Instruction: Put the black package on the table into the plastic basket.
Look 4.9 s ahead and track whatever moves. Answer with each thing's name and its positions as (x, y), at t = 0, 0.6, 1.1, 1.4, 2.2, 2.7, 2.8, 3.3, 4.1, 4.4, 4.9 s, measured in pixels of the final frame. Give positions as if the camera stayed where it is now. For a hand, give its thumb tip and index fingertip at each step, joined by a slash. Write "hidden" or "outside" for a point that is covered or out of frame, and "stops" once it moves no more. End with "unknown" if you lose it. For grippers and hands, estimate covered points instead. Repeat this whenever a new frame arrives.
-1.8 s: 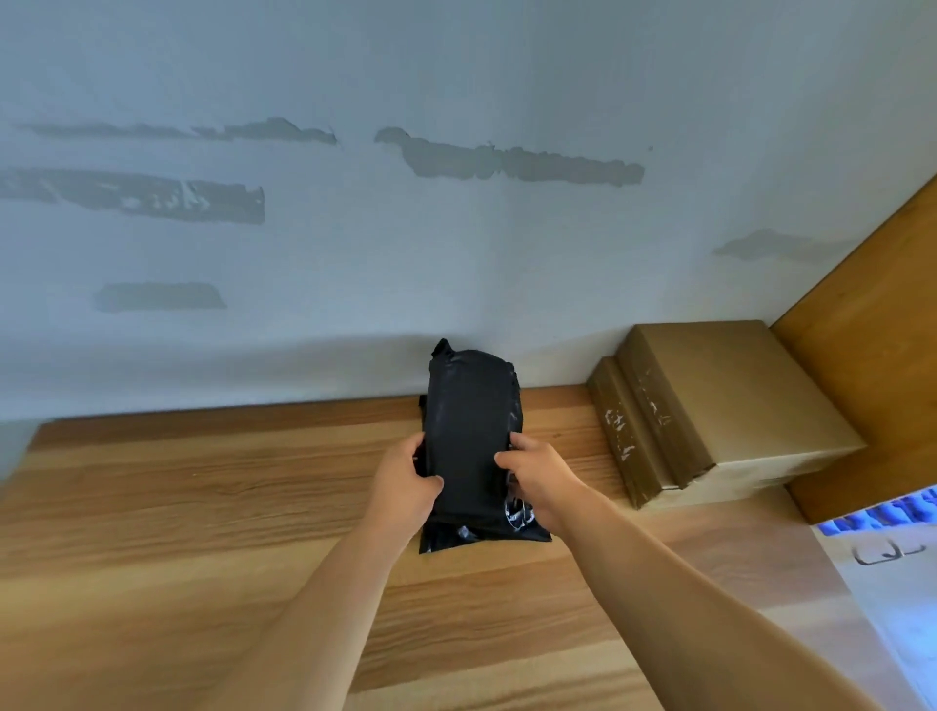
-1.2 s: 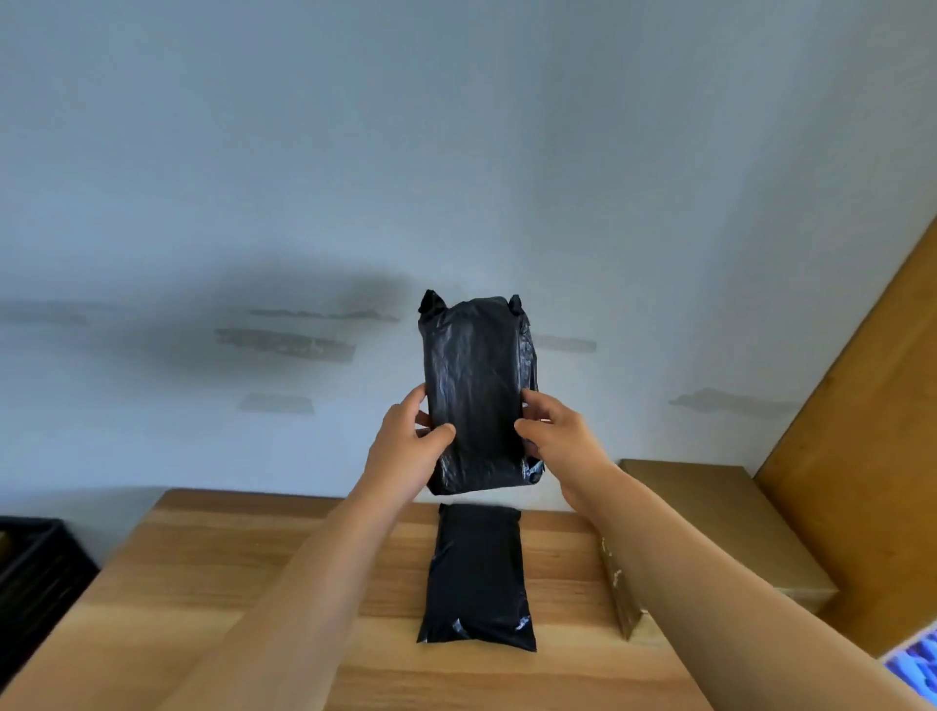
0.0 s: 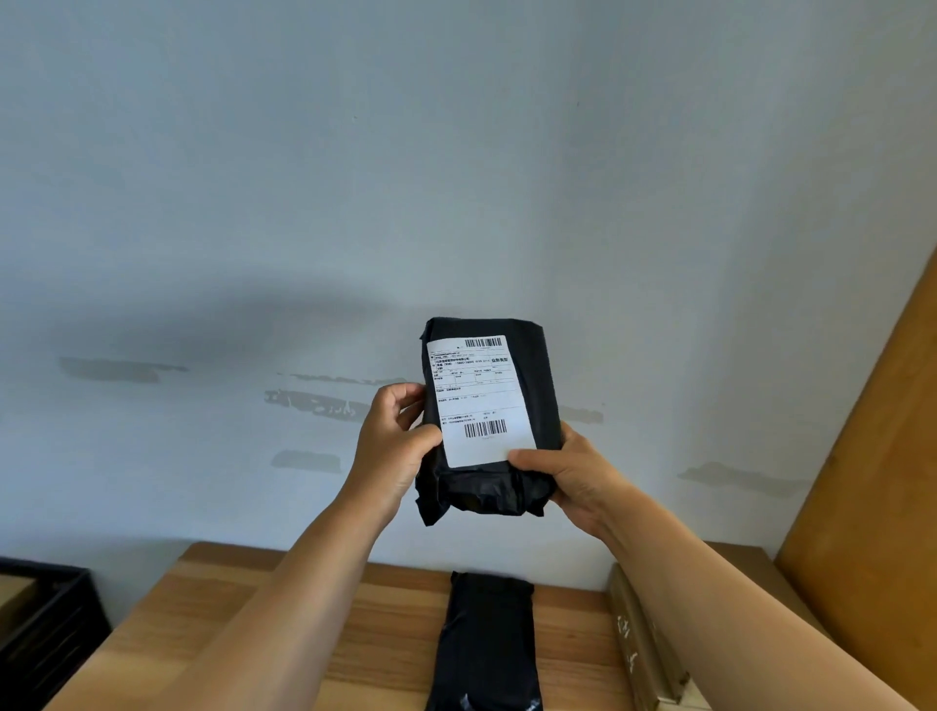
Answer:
black plastic mailer with white label: (488, 415) (502, 420) (437, 489) (290, 541) outside outside outside outside outside outside outside
left hand: (442, 435)/(429, 393) (434, 464)/(434, 397) (369, 540)/(369, 518) (218, 638)/(194, 584) outside outside outside outside outside outside outside
right hand: (505, 460)/(512, 425) (515, 488)/(522, 448) (447, 567)/(452, 522) (308, 626)/(320, 573) outside outside outside outside outside outside outside

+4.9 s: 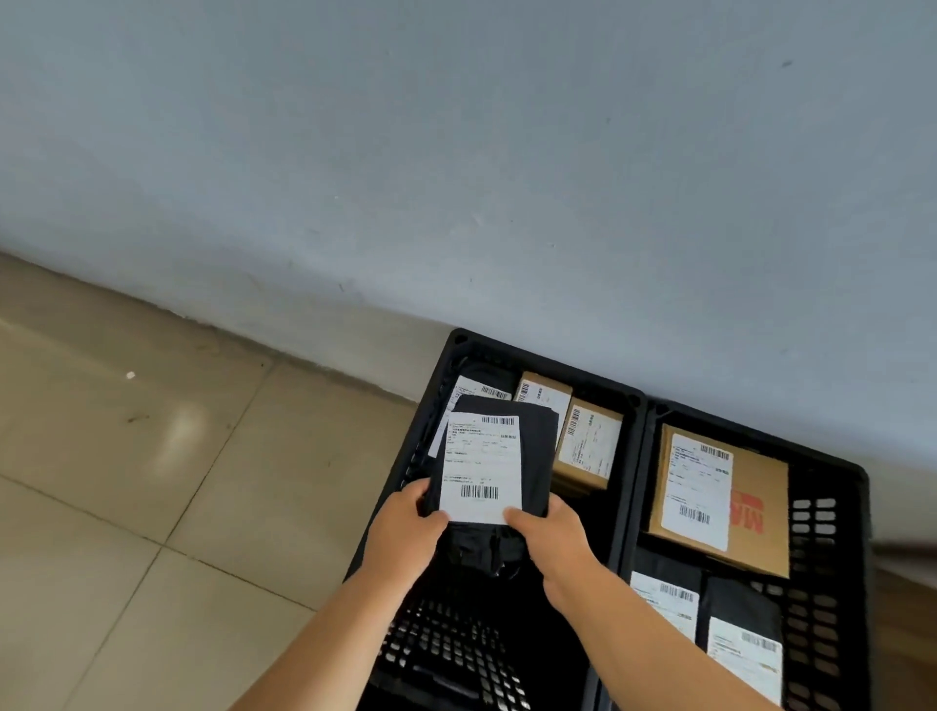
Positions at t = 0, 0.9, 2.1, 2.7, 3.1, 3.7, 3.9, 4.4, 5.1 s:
black plastic mailer with white label: (490, 481) (478, 419) (470, 427) (464, 436) (470, 422) stops
left hand: (439, 509)/(445, 473) (489, 443)/(489, 381) (507, 403)/(522, 366) (506, 409)/(519, 374) (478, 413)/(470, 364) (477, 406)/(481, 362) (490, 418)/(491, 375) (497, 441)/(496, 378) (666, 651)/(658, 563)
right hand: (502, 509)/(513, 490) (483, 452)/(487, 445) (494, 442)/(516, 417) (491, 470)/(500, 445) (475, 449)/(503, 428) (458, 450)/(492, 411) (497, 452)/(533, 420) (511, 456)/(538, 416) (716, 653)/(758, 593)

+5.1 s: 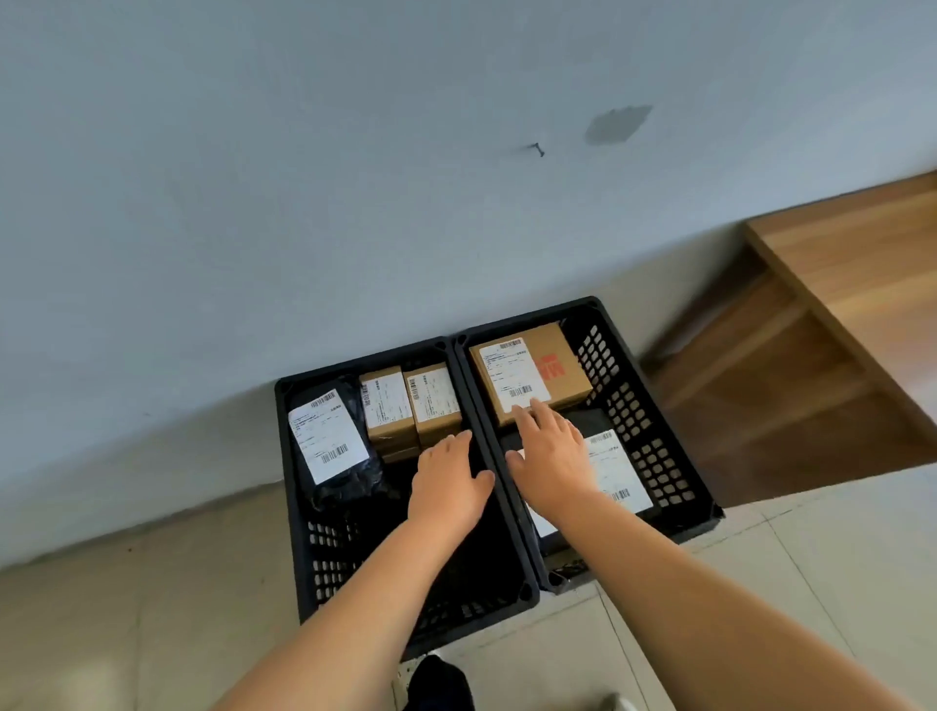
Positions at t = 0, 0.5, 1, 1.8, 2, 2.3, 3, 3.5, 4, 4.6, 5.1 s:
left hand: (487, 464)/(462, 422) (935, 527)/(879, 465) outside outside outside outside outside outside outside outside outside
right hand: (511, 443)/(516, 396) outside outside outside outside outside outside outside outside outside outside

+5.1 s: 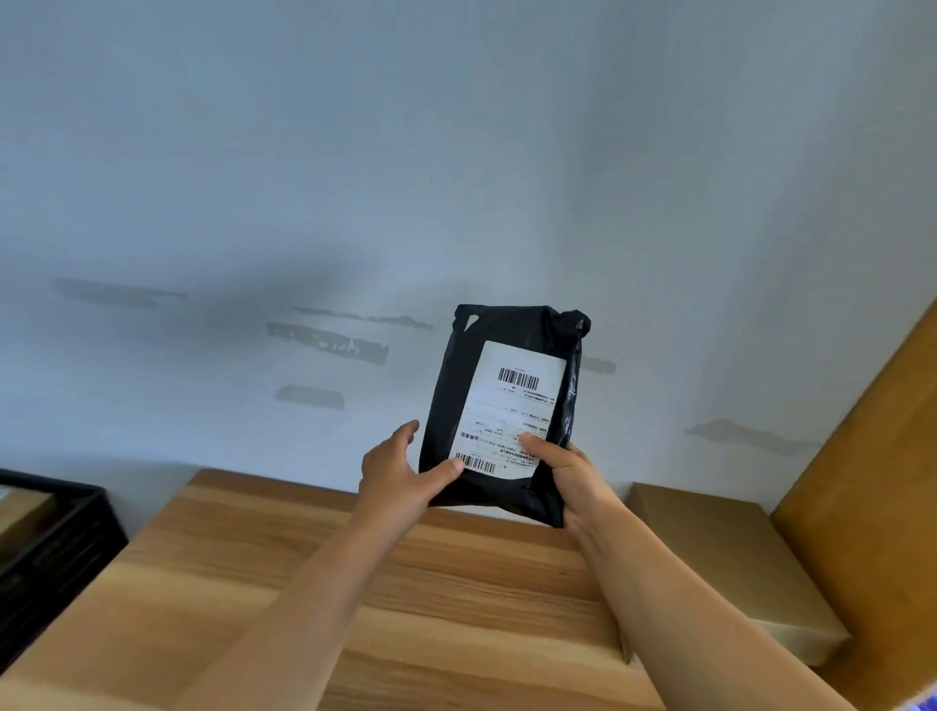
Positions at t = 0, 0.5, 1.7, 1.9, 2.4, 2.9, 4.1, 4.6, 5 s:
black plastic mailer with white label: (502, 412) (497, 376) (502, 434) (510, 449) (527, 473) (505, 471) outside outside outside
left hand: (456, 459)/(421, 427) (451, 438)/(447, 432) (441, 398)/(378, 351) (455, 372)/(432, 364) (482, 388)/(475, 409) (486, 477)/(468, 470) outside outside outside
right hand: (511, 446)/(509, 436) (511, 419)/(511, 403) (529, 428)/(536, 418) (540, 441)/(541, 434) (574, 467)/(562, 454) (546, 474)/(538, 469) outside outside outside

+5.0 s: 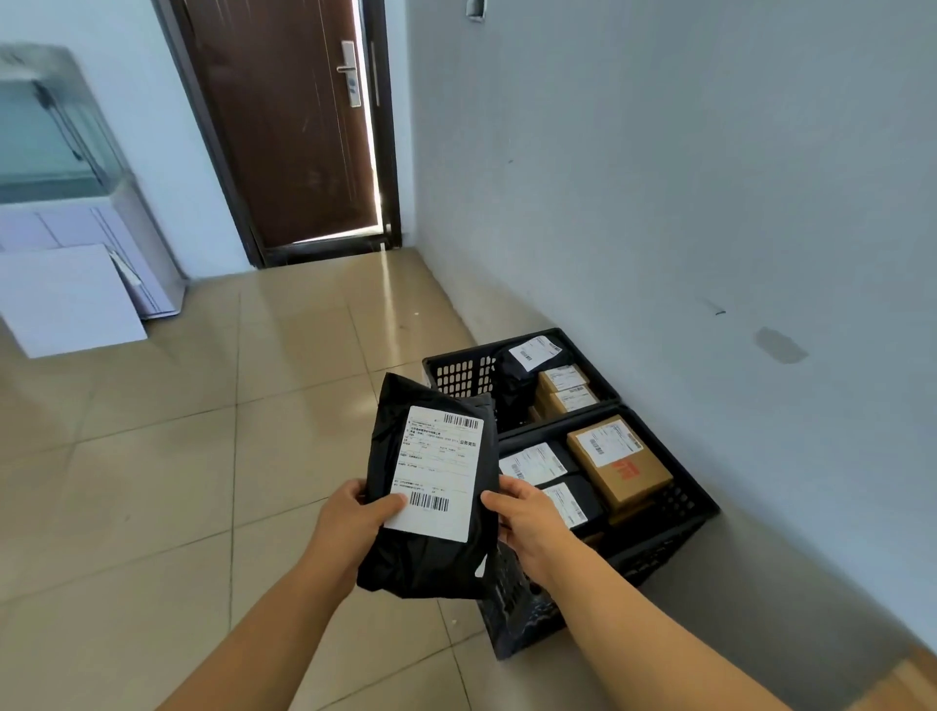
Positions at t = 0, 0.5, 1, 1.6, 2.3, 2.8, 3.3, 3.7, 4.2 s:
black plastic mailer with white label: (432, 490) (442, 380) (479, 361) (491, 360) (471, 400) (467, 419) stops
left hand: (402, 489)/(391, 481) (420, 378)/(417, 375) (462, 360)/(461, 360) (474, 354)/(477, 352) (460, 391)/(478, 385) (451, 409)/(469, 409) (448, 420)/(477, 418) (447, 425)/(475, 419) (458, 415)/(489, 415)
right hand: (480, 496)/(475, 481) (476, 405)/(478, 396) (502, 393)/(506, 385) (504, 377)/(508, 373) (467, 408)/(477, 413) (458, 426)/(474, 434) (475, 429)/(492, 428) (478, 423)/(492, 418) (481, 431)/(495, 431)

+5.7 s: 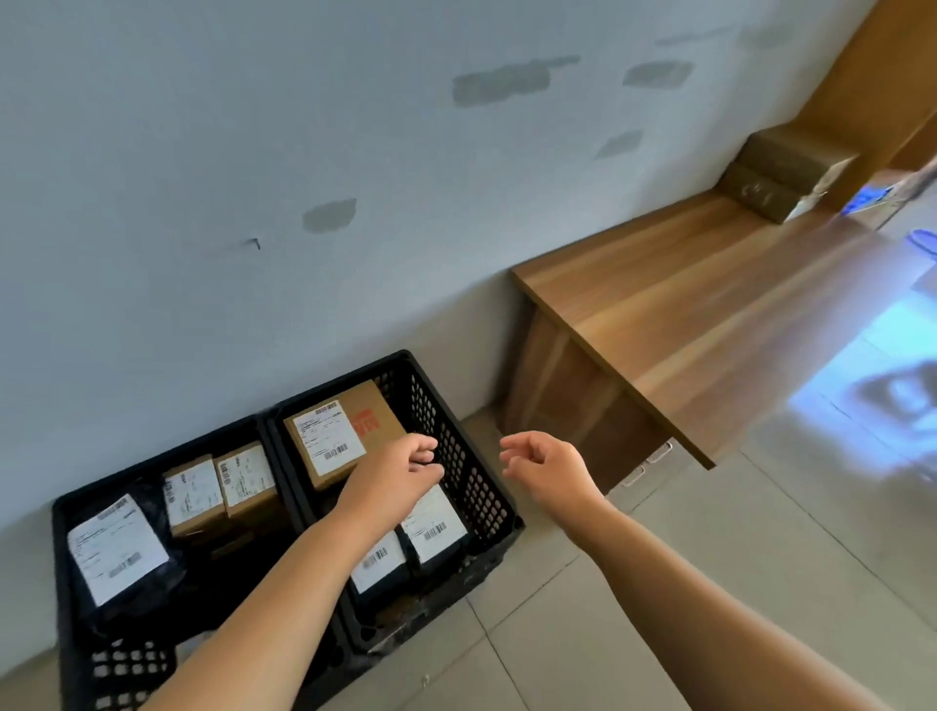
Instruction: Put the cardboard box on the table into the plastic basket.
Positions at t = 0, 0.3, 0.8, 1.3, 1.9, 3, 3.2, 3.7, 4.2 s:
flat brown cardboard box: (795, 157) (795, 157) (795, 157) (795, 157) (795, 157) (795, 157) (795, 157) (797, 154) (827, 120)
left hand: (440, 463)/(438, 437) (679, 429)/(671, 405) (884, 346)/(862, 316) outside outside (836, 157)/(829, 157) (823, 160)/(808, 161) (811, 165)/(797, 171) (850, 135)/(819, 136)
right hand: (517, 467)/(499, 449) (739, 451)/(725, 438) outside outside outside (874, 152)/(862, 150) (850, 151)/(836, 145) (826, 157)/(823, 148) (861, 114)/(855, 112)

